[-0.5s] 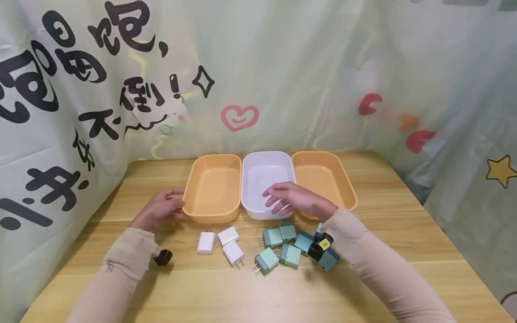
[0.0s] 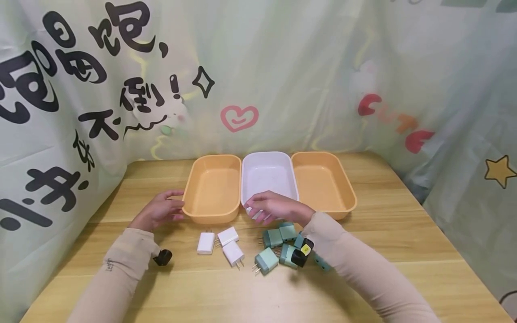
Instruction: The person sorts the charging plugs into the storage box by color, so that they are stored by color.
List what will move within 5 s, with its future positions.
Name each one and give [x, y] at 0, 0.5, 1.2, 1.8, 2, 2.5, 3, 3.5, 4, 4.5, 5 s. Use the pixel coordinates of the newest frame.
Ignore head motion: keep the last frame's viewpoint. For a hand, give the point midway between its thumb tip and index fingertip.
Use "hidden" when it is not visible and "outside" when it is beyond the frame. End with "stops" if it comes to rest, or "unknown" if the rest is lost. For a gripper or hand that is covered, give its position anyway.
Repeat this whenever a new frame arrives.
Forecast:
white charging plug: [233, 253] [233, 253] [232, 256] [231, 252] [231, 252] [233, 252] [232, 245] [230, 231] [225, 203] [222, 190] [220, 186]
right hand: [251, 207] [239, 229] [236, 252] [237, 257] [238, 259] [236, 252] [234, 244] [229, 230] [226, 202] [221, 189] [220, 186]

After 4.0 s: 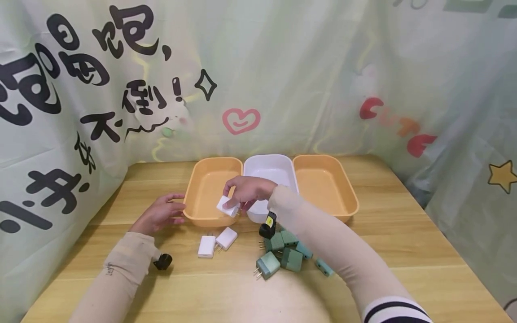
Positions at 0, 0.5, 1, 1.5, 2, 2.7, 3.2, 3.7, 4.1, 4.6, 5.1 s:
white charging plug: [227, 206] [223, 193] [221, 189] [215, 200] stops
right hand: [227, 205] [223, 192] [221, 189] [221, 185] [221, 183] [224, 184] [225, 195] [228, 209] [231, 220] [233, 231] [232, 237]

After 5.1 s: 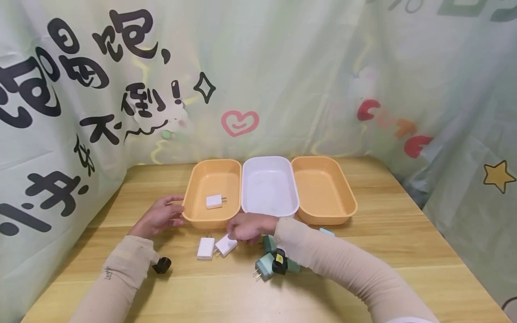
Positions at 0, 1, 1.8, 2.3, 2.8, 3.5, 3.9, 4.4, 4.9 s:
white charging plug: [226, 244] [228, 250] [230, 252] [230, 250] [227, 244] [221, 227] [217, 213] [218, 204] [216, 197]
right hand: [231, 239] [232, 252] [232, 252] [229, 251] [224, 245] [219, 228] [215, 213] [215, 203] [217, 196]

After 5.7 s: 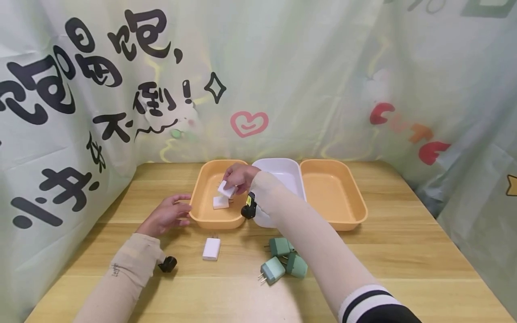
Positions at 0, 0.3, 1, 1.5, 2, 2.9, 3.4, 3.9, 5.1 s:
white charging plug: [212, 249] [212, 249] [212, 249] [212, 249] [212, 249] [212, 249] [212, 249] [211, 251] [218, 261]
right hand: [227, 187] [229, 182] [230, 183] [228, 188] [224, 198] [214, 226] [211, 238] [209, 246] [221, 260]

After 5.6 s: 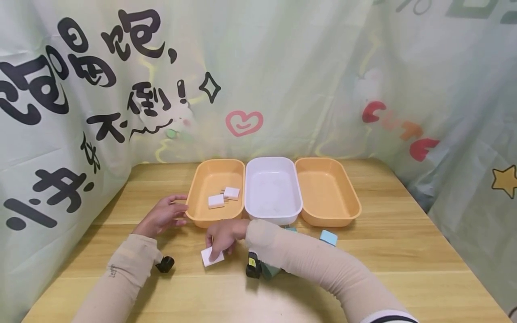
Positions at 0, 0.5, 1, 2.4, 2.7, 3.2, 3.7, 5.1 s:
white charging plug: [212, 257] [208, 241] [205, 227] [217, 205] [217, 205] [222, 217] stops
right hand: [214, 257] [206, 243] [202, 227] [216, 206] [216, 206] [215, 204] [220, 202] [244, 222]

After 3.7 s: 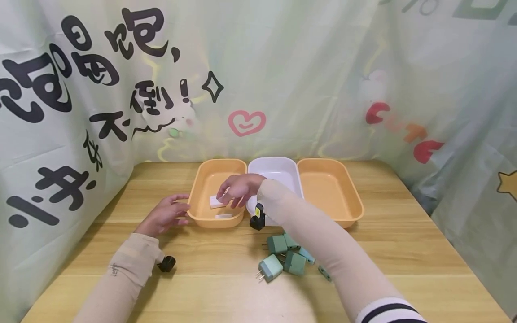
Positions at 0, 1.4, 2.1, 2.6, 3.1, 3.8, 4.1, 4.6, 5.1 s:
green charging plug: [271, 266] [271, 266] [271, 266] [271, 269] [271, 270] [266, 265] [263, 257] [260, 245] [259, 230]
right hand: [222, 202] [246, 222] [261, 257] [266, 267] [269, 271] [265, 267] [261, 257] [257, 243] [256, 228]

